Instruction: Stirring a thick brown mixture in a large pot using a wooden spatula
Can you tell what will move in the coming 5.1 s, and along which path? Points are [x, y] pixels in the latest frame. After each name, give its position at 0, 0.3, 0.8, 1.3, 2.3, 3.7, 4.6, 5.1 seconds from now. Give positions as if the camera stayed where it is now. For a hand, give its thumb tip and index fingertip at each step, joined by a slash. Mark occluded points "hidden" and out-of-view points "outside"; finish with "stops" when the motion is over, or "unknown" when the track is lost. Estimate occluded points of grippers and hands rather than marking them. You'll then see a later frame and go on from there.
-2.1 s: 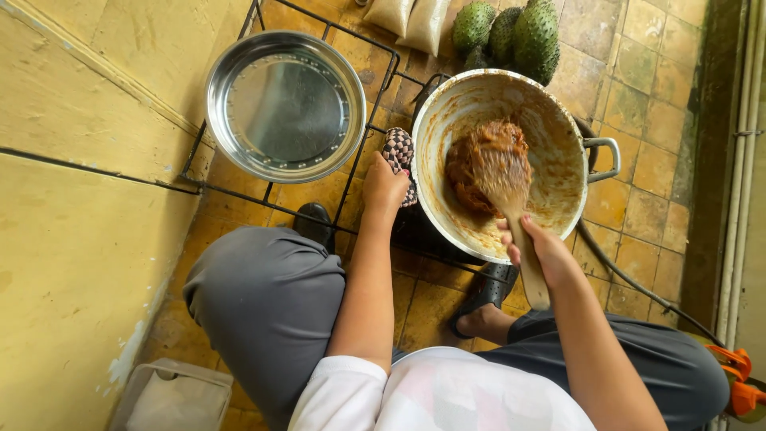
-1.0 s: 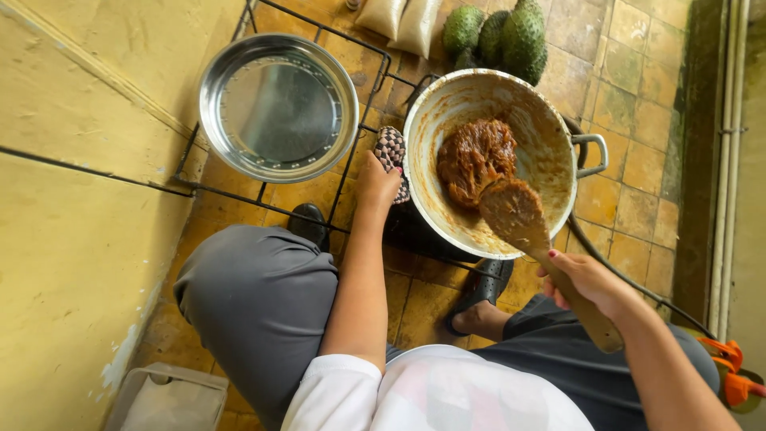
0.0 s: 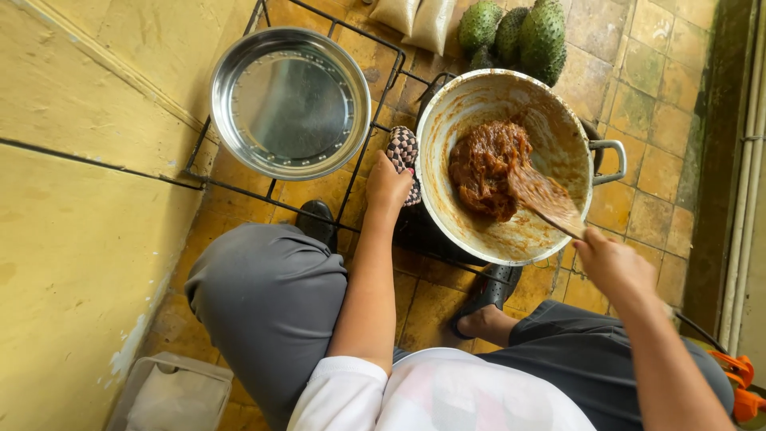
wooden spatula: [577, 236] [585, 223] [611, 241] [617, 230] [481, 199] [501, 145] [564, 214] [610, 207]
right hand: [577, 241]/[582, 253] [578, 231]/[590, 216] [599, 256]/[600, 224] [614, 239]/[612, 211] [482, 203]/[480, 220] [503, 134]/[501, 144] [569, 223]/[566, 242] [616, 220]/[621, 198]

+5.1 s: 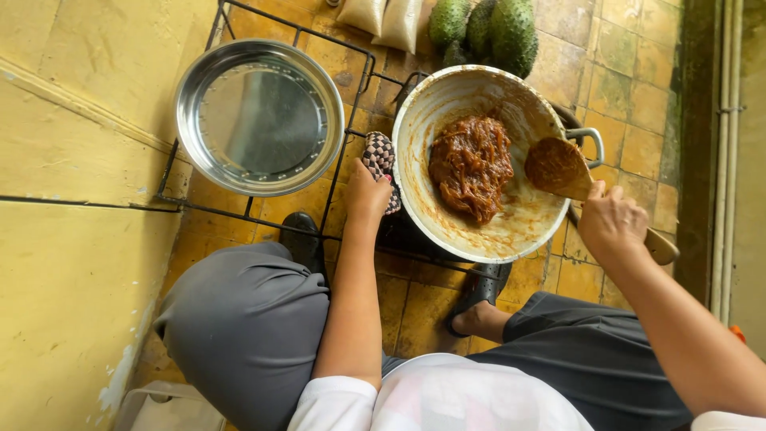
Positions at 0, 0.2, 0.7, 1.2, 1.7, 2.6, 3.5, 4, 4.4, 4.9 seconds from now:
wooden spatula: [592, 195] [566, 161] [563, 140] [555, 199] [616, 201] [582, 210] [480, 221] [513, 194] [536, 245] [536, 233]
lump of thick brown paste: [470, 166] [470, 166] [469, 166] [464, 177] [465, 173] [467, 170] [458, 147] [483, 141] [484, 157] [476, 156]
right hand: [600, 207]/[603, 185] [569, 172]/[572, 149] [563, 149]/[555, 134] [573, 224]/[554, 192] [625, 210]/[613, 181] [571, 210]/[582, 222] [473, 227]/[475, 234] [522, 194]/[494, 199] [551, 238]/[518, 248] [541, 224]/[521, 252]

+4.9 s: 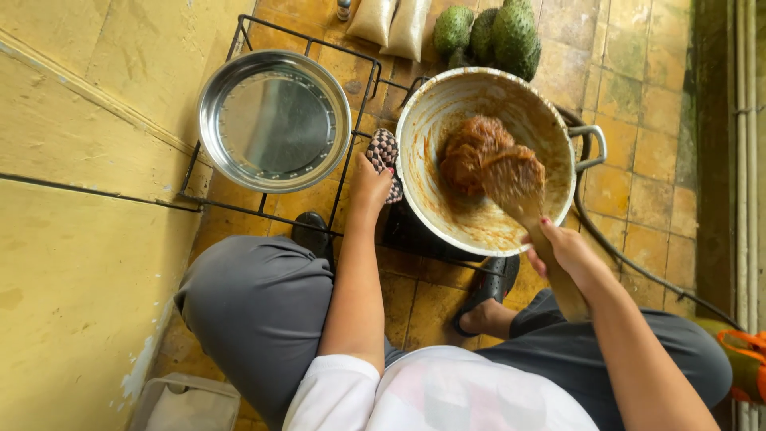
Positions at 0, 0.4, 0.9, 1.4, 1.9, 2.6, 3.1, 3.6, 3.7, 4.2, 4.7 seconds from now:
wooden spatula: [536, 227] [610, 207] [593, 183] [476, 209] [510, 197] [523, 214] [589, 195] [532, 184] [540, 189] [543, 178] [543, 186]
lump of thick brown paste: [475, 153] [475, 158] [478, 158] [457, 144] [480, 145] [481, 159] [476, 166] [476, 160] [480, 160] [526, 165] [526, 165]
left hand: [387, 168]/[364, 155] [387, 171]/[367, 158] [389, 173]/[365, 159] [387, 174]/[367, 164] [386, 172]/[363, 158] [385, 167]/[370, 159] [385, 170]/[367, 160] [390, 168]/[365, 155] [383, 167]/[358, 154] [362, 158]/[346, 150] [364, 159]/[349, 156]
right hand: [541, 218]/[522, 246] [602, 211]/[619, 215] [574, 189]/[597, 182] [468, 215]/[478, 223] [519, 196]/[496, 205] [524, 210]/[511, 232] [577, 187]/[598, 221] [542, 196]/[540, 190] [547, 198]/[542, 182] [545, 191]/[543, 184] [535, 208]/[525, 197]

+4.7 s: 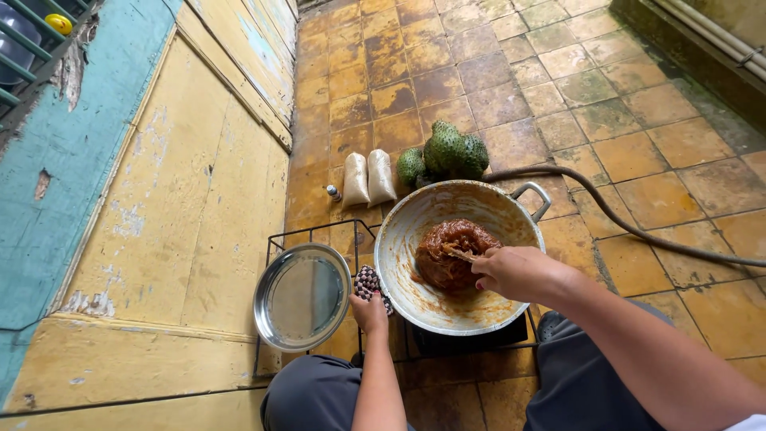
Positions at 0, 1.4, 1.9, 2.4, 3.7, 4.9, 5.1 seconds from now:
wooden spatula: [481, 260] [489, 271] [489, 266] [489, 271] stops
right hand: [481, 281]/[476, 274] [505, 298]/[492, 290] [509, 290]/[496, 283] [514, 303]/[492, 280] [490, 268]/[521, 278] [510, 293]/[504, 281] [509, 293]/[504, 280]

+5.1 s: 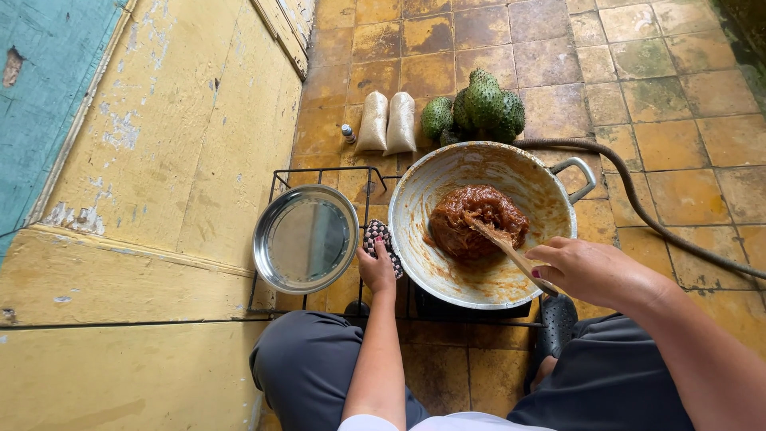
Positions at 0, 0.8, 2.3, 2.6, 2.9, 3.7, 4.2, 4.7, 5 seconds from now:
wooden spatula: [509, 250] [509, 252] [481, 223] [509, 235] [476, 236] [543, 235] [527, 251] [589, 221] [599, 210]
lump of thick brown paste: [476, 221] [476, 221] [456, 226] [437, 236] [453, 224] [456, 226] [464, 221] [454, 225] [464, 222]
left hand: [377, 241]/[369, 249] [377, 242]/[368, 249] [405, 253]/[386, 248] [406, 252]/[386, 246] [405, 254]/[390, 248] [405, 253]/[384, 249] [406, 253]/[382, 245] [403, 257]/[383, 250] [401, 261]/[381, 258]
right hand: [533, 274]/[528, 257] [534, 272]/[528, 258] [506, 232]/[486, 214] [548, 232]/[510, 220] [493, 247]/[488, 238] [564, 242]/[545, 237] [555, 262]/[549, 263] [592, 228]/[620, 229] [607, 208]/[621, 213]

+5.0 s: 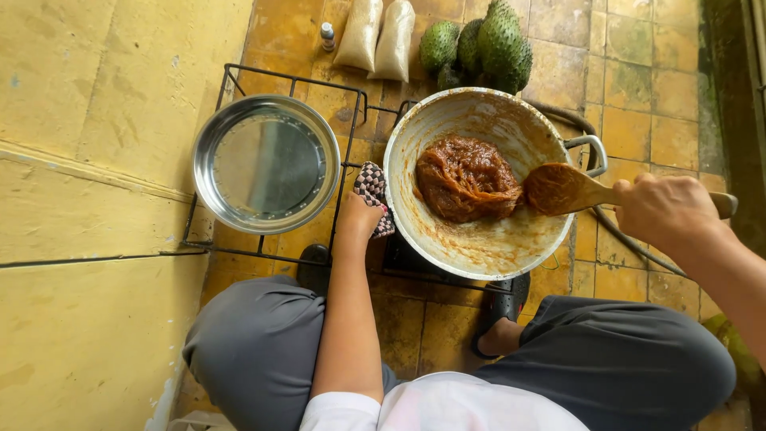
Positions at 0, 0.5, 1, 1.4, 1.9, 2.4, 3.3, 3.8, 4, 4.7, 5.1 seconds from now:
wooden spatula: [614, 196] [531, 232] [456, 190] [522, 240] [572, 220] [539, 238] [471, 171] [537, 249] [524, 213] [540, 214] [564, 229]
lump of thick brown paste: [467, 180] [455, 180] [460, 142] [488, 173] [484, 188] [484, 188] [485, 172] [477, 192] [472, 198] [481, 191] [480, 193]
right hand: [627, 197]/[633, 203] [535, 244]/[537, 232] [464, 195]/[445, 204] [534, 247]/[509, 252] [580, 245]/[541, 258] [578, 267]/[565, 255] [475, 183]/[472, 194] [551, 252]/[528, 272] [538, 225]/[514, 244] [544, 234]/[553, 217] [568, 254]/[581, 232]

